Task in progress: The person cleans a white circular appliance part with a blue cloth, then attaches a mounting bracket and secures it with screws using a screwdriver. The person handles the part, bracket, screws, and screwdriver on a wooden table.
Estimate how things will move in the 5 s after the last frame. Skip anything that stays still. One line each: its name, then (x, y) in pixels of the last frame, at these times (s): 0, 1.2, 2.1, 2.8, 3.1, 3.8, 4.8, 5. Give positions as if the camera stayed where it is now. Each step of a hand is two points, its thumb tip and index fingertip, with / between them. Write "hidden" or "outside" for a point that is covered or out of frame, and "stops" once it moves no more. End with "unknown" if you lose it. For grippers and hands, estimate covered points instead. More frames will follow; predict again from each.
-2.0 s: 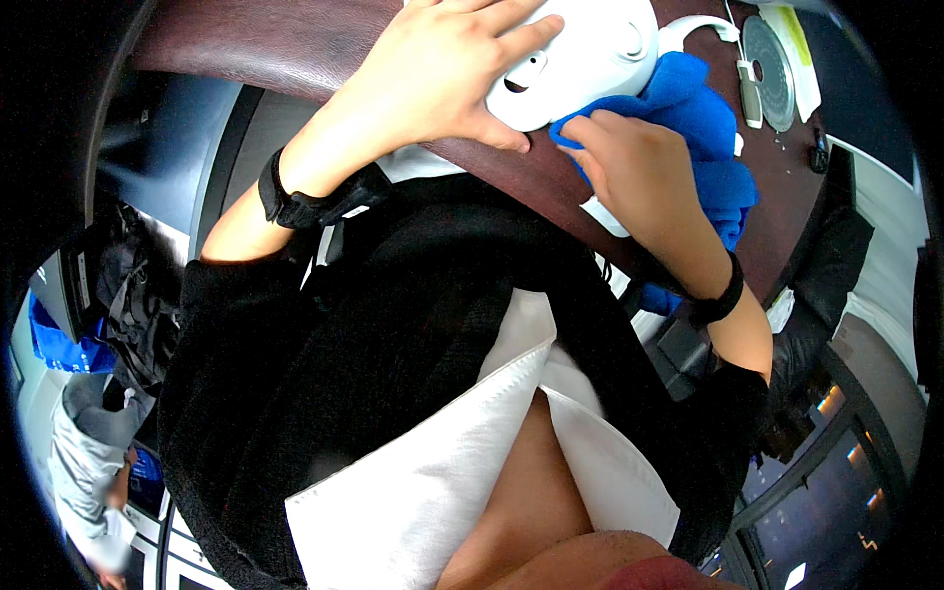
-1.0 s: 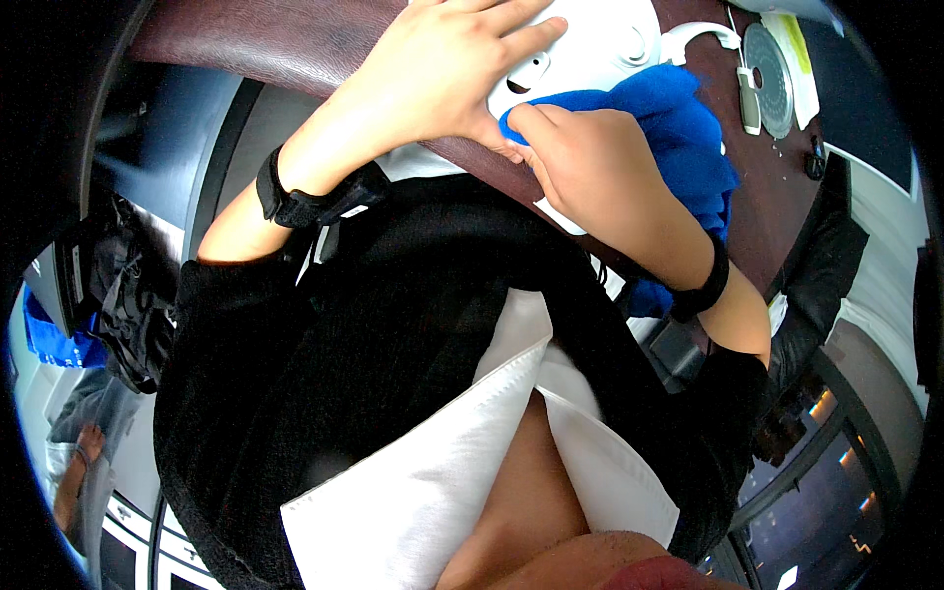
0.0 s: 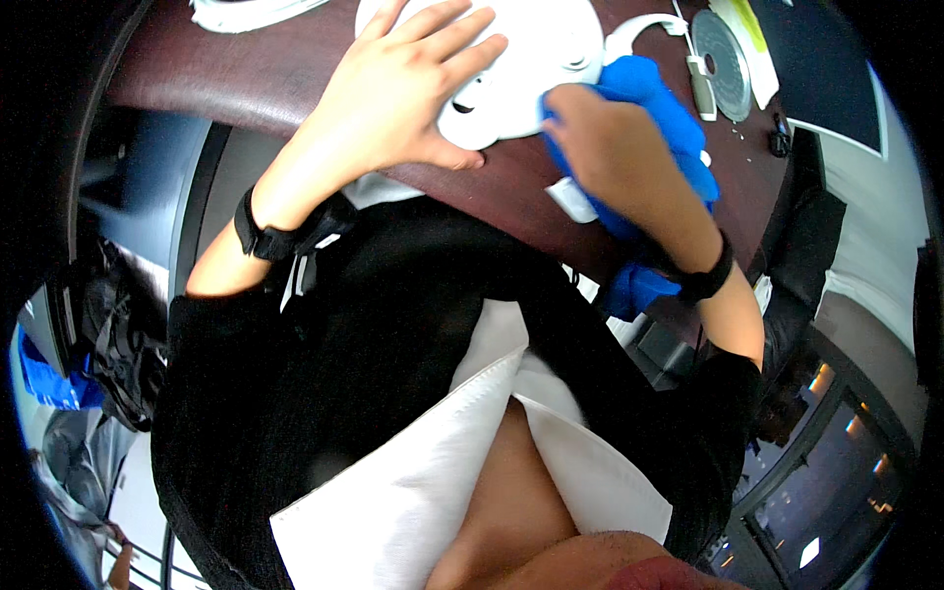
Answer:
blue cloth: (661, 145) (654, 158) (636, 128) (644, 139) (649, 124) (586, 45) outside (563, 29)
white circular appliance lid: (494, 47) (484, 37) (474, 38) (484, 38) (478, 53) (486, 67) stops
left hand: (459, 134)/(508, 28) (454, 164)/(507, 46) (462, 157)/(511, 42) (461, 147)/(512, 39) (413, 169)/(484, 49) (457, 97)/outside (463, 82)/outside (465, 79)/outside
right hand: (544, 129)/(549, 110) (597, 32)/(598, 29) (528, 35)/(526, 26) (576, 3)/outside outside outside (492, 16)/outside (516, 1)/outside

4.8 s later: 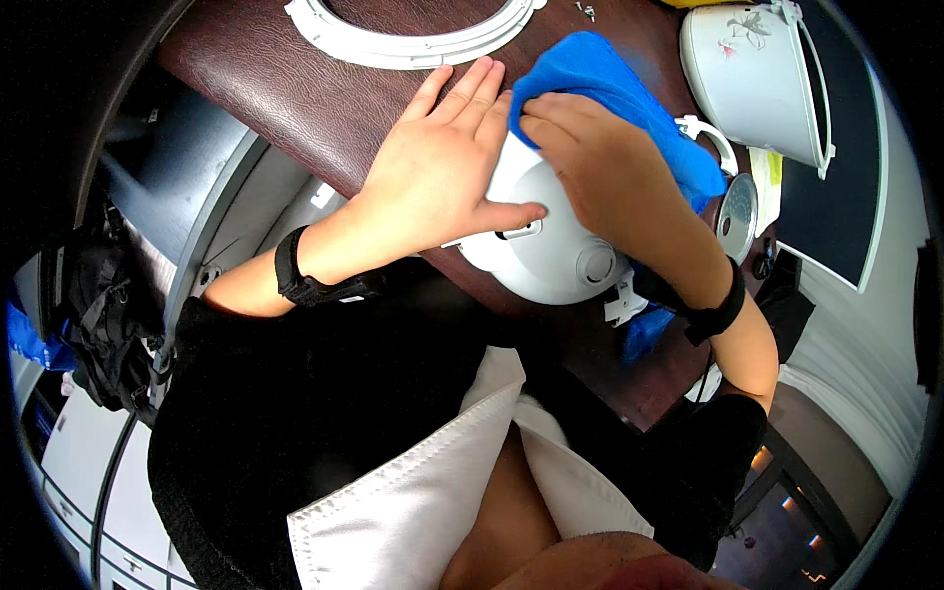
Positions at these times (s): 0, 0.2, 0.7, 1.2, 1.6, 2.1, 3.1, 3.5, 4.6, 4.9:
blue cloth: (627, 106) (627, 183) (621, 102) (618, 158) (613, 102) (616, 135) (605, 159) (599, 96) (606, 110) (605, 104)
right hand: (574, 149)/(543, 115) (597, 137)/(574, 102) (571, 152)/(541, 124) (570, 143)/(553, 121) (547, 152)/(537, 134) (568, 138)/(555, 119) (568, 136)/(556, 119) (546, 169)/(525, 149) (545, 146)/(532, 129) (541, 168)/(525, 152)

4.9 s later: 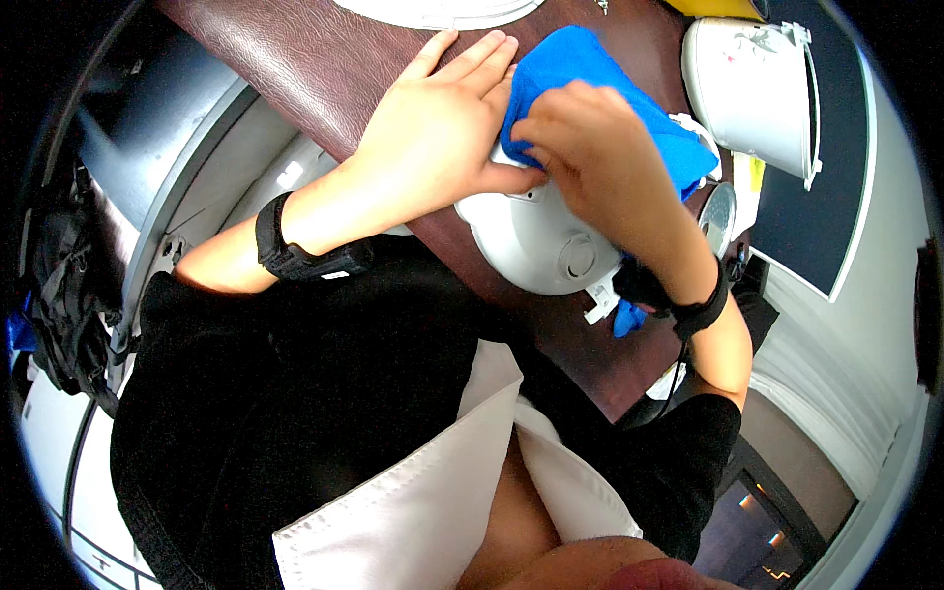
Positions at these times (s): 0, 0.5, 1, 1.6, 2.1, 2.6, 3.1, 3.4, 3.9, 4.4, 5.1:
blue cloth: (617, 88) (609, 107) (602, 151) (619, 92) (620, 91) (640, 105) (638, 112) (635, 125) (637, 199) (647, 232) (655, 251)
right hand: (543, 144)/(529, 126) (537, 136)/(532, 126) (546, 131)/(538, 118) (551, 125)/(546, 108) (556, 119)/(555, 107) (573, 104)/(575, 92) (563, 101)/(559, 87) (555, 103)/(548, 88) (609, 97)/(608, 85) (646, 138)/(646, 128) (651, 202)/(648, 189)

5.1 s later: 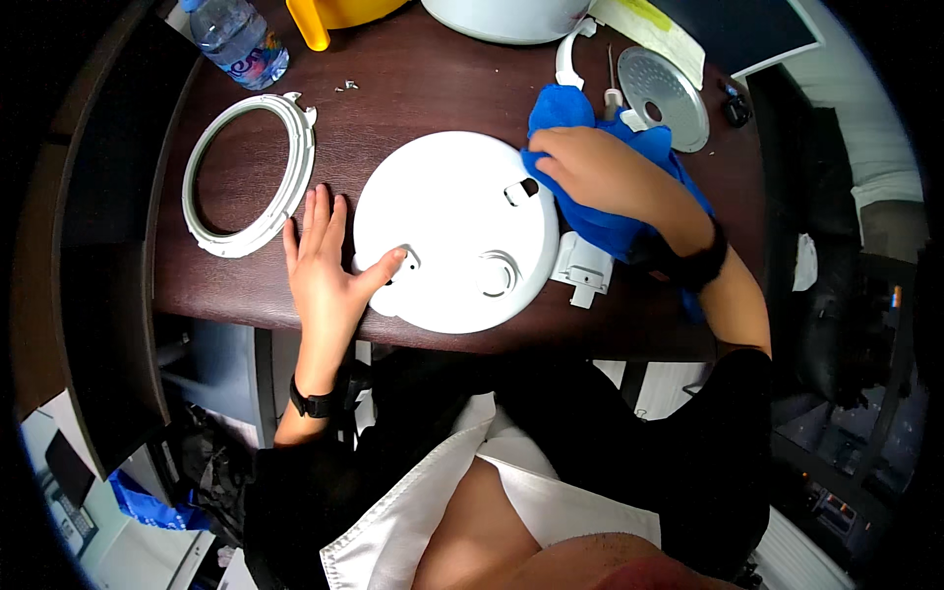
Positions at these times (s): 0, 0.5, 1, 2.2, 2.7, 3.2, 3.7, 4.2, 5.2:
blue cloth: (612, 184) (767, 190) (723, 253) (726, 223) stops
white circular appliance lid: (456, 230) (450, 218) (453, 192) (452, 185) (444, 188) (450, 181) (450, 184) (446, 184) (438, 185)
small white mounting bracket: (584, 265) (584, 265) (584, 265) (582, 260) (593, 211) (592, 214) (596, 222) stops
curved white plastic handle: (566, 49) (566, 49) (566, 49) (566, 49) (566, 49) (566, 49) (566, 49) (566, 54) (445, 168)
left hand: (402, 254)/(339, 203) (392, 236)/(351, 193) (396, 193)/(372, 160) (440, 282)/(477, 208) (444, 283)/(470, 197) (423, 208)/(413, 158) (391, 214)/(394, 185) (401, 218)/(403, 183) (371, 199)/(374, 159)
right hand: (543, 159)/(539, 149) (860, 223)/(846, 195) (807, 211)/(811, 199) (583, 282)/(568, 241) (581, 237)/(594, 181) (584, 226)/(597, 185) (598, 195)/(606, 170) (553, 78)/(576, 73) (520, 159)/(510, 144)

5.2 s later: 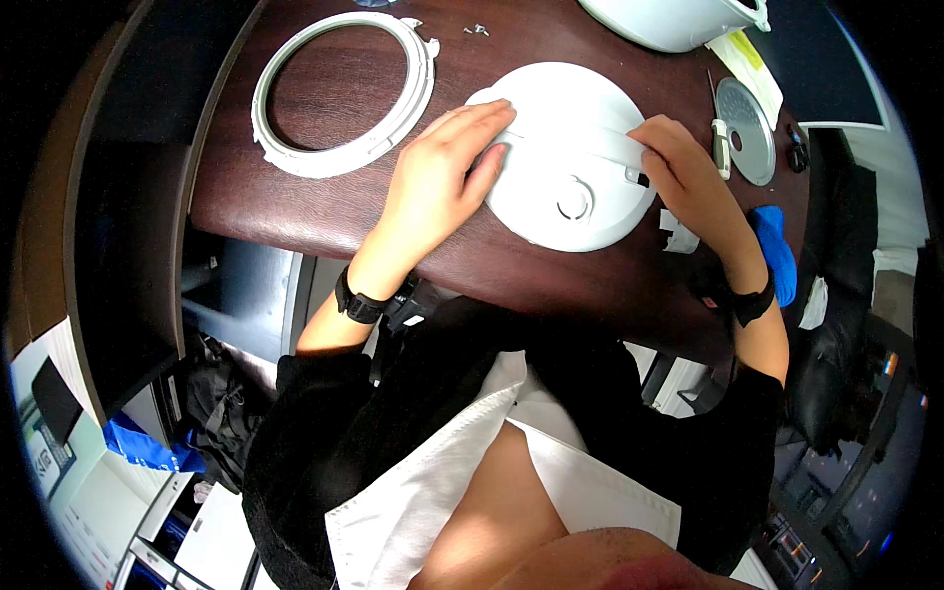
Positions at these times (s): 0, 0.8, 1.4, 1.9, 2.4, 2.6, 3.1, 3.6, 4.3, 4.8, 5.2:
white circular appliance lid: (563, 155) (559, 155) (582, 150) (597, 154) (614, 162) (614, 162) (614, 162) (614, 162) (576, 150) (550, 144) (549, 146)
curved white plastic handle: (578, 142) (565, 137) (595, 129) (625, 144) (624, 145) (626, 135) (622, 153) (626, 149) (582, 127) (555, 105) (554, 102)
left hand: (499, 150)/(514, 111) (498, 157)/(509, 117) (519, 213)/(539, 115) (562, 227)/(599, 122) (595, 147)/(604, 115) (600, 138)/(613, 106) (593, 151)/(611, 121) (606, 155)/(616, 125) (535, 157)/(553, 79) (506, 160)/(444, 96) (485, 137)/(442, 95)
right hand: (645, 156)/(635, 138) (603, 159)/(622, 149) (637, 143)/(635, 125) (650, 174)/(656, 166) (653, 179)/(658, 175) (651, 175)/(654, 170) (650, 175)/(652, 173) (648, 176)/(651, 166) (625, 142)/(629, 105) (558, 126)/(548, 101) (567, 130)/(555, 111)

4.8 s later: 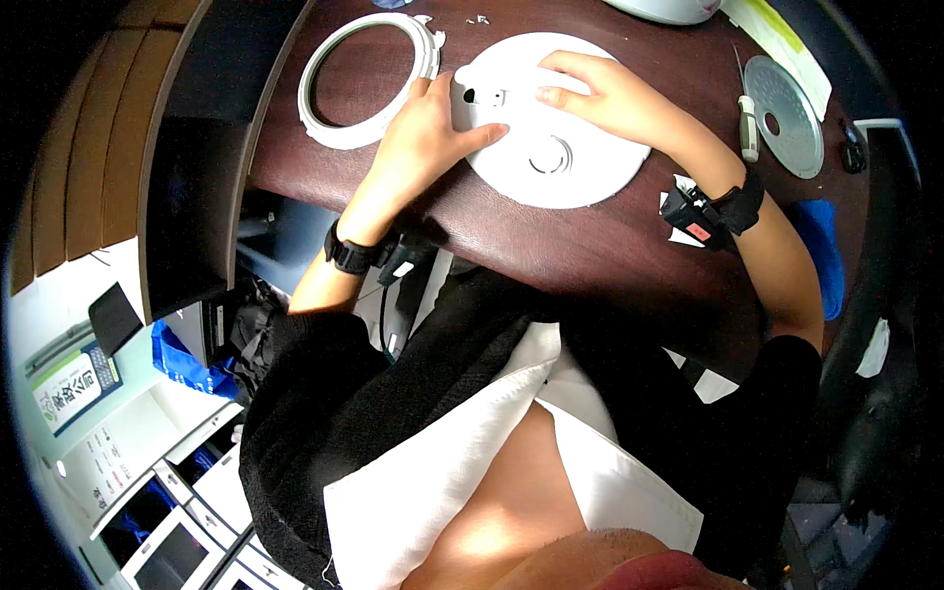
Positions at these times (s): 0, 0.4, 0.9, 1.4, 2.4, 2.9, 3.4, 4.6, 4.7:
white circular appliance lid: (550, 119) (558, 124) (574, 138) (586, 146) (584, 136) (597, 49) (605, 48) (602, 56) (605, 68)
curved white plastic handle: (534, 78) (534, 76) (556, 77) (578, 82) (604, 114) (610, 138) (596, 126) hidden hidden
left hand: (500, 134)/(449, 80) (490, 115)/(456, 81) (525, 142)/(473, 90) (533, 152)/(484, 97) (511, 87)/(523, 67) (540, 151)/(500, 19) (524, 130)/(502, 21) (496, 128)/(505, 108) (498, 134)/(507, 115)
right hand: (536, 97)/(534, 76) (547, 100)/(543, 86) (578, 90)/(564, 88) (602, 82)/(587, 89) (624, 132)/(613, 115) (628, 160)/(641, 127) (615, 150)/(634, 117) (775, 60)/(696, 43) (797, 55)/(696, 36)

